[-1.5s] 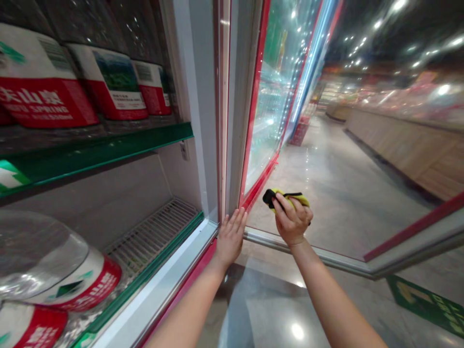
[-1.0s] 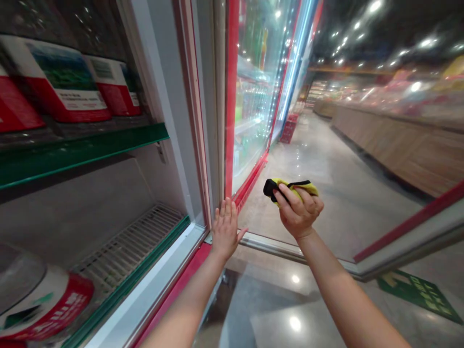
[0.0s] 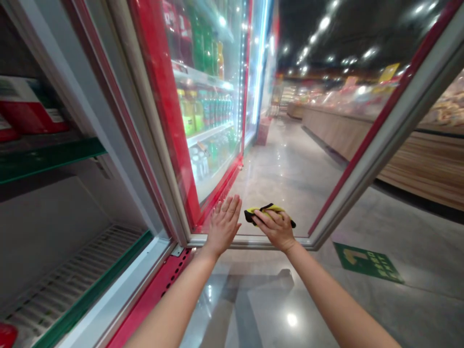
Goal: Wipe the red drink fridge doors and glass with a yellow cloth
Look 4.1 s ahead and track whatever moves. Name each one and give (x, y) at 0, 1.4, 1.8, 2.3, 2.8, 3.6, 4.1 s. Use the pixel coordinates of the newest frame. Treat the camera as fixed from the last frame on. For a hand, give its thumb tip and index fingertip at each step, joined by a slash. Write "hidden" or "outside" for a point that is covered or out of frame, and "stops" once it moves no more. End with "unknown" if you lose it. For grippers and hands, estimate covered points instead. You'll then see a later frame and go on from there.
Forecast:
yellow and black cloth: (269, 214) (309, 215) (308, 220) (312, 203) (321, 192) (293, 192) (285, 190)
left hand: (240, 221)/(242, 200) (262, 224)/(276, 213) (260, 223)/(279, 213) (263, 218)/(280, 207) (261, 217)/(273, 203) (255, 216)/(272, 204) (248, 217)/(253, 199)
right hand: (262, 218)/(254, 214) (304, 225)/(307, 205) (302, 227)/(308, 207) (308, 214)/(308, 195) (311, 200)/(318, 184) (288, 198)/(287, 182) (280, 198)/(272, 188)

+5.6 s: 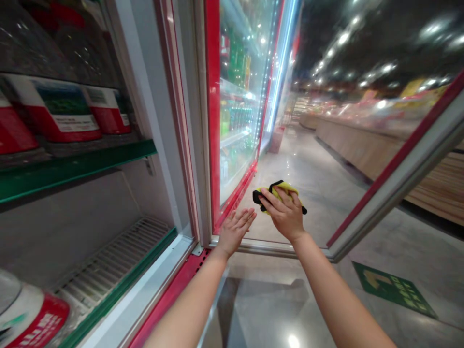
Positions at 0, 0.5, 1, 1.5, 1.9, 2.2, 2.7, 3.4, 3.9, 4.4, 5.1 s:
yellow and black cloth: (278, 196) (268, 197) (262, 205) (241, 179) (240, 169) (238, 175) (256, 172) (316, 170) (357, 176) (368, 182) (370, 188)
left hand: (245, 228)/(255, 215) (237, 227)/(248, 214) (226, 233)/(237, 216) (229, 232)/(239, 218) (228, 233)/(238, 217) (227, 233)/(237, 218) (233, 214)/(227, 191) (270, 205)/(261, 176) (289, 203)/(286, 176) unknown
right hand: (271, 204)/(259, 197) (259, 207)/(253, 195) (251, 211)/(241, 206) (227, 194)/(218, 187) (227, 184)/(218, 175) (225, 184)/(214, 174) (244, 184)/(233, 175) (298, 182)/(295, 161) (337, 183)/(342, 166) (344, 190)/(351, 172) (351, 193)/(359, 175)

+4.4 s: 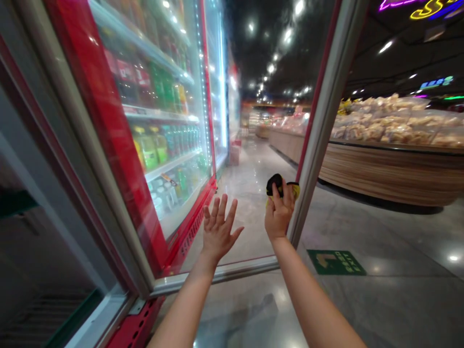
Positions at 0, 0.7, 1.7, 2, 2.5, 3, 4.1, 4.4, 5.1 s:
yellow and black cloth: (281, 190) (286, 193) (291, 167) (279, 177) (259, 185) (233, 188) (196, 183) (167, 190) (174, 170)
right hand: (268, 200)/(268, 185) (276, 200)/(277, 185) (281, 177)/(281, 160) (274, 184)/(266, 170) (253, 191)/(239, 181) (227, 196)/(209, 186) (184, 196)/(165, 187) (147, 207)/(129, 203) (154, 193)/(140, 186)

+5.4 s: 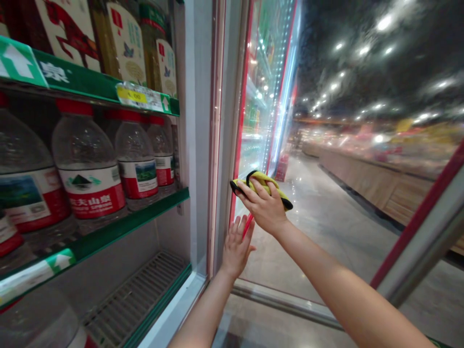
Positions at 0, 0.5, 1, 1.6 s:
yellow and black cloth: (261, 189) (290, 180) (318, 180) (366, 177)
left hand: (251, 245)/(253, 223) (268, 234)/(260, 209) (288, 226)/(284, 199) (310, 223)/(313, 196)
right hand: (247, 201)/(238, 194) (273, 195)/(262, 184) (301, 192)/(288, 177) (350, 191)/(339, 170)

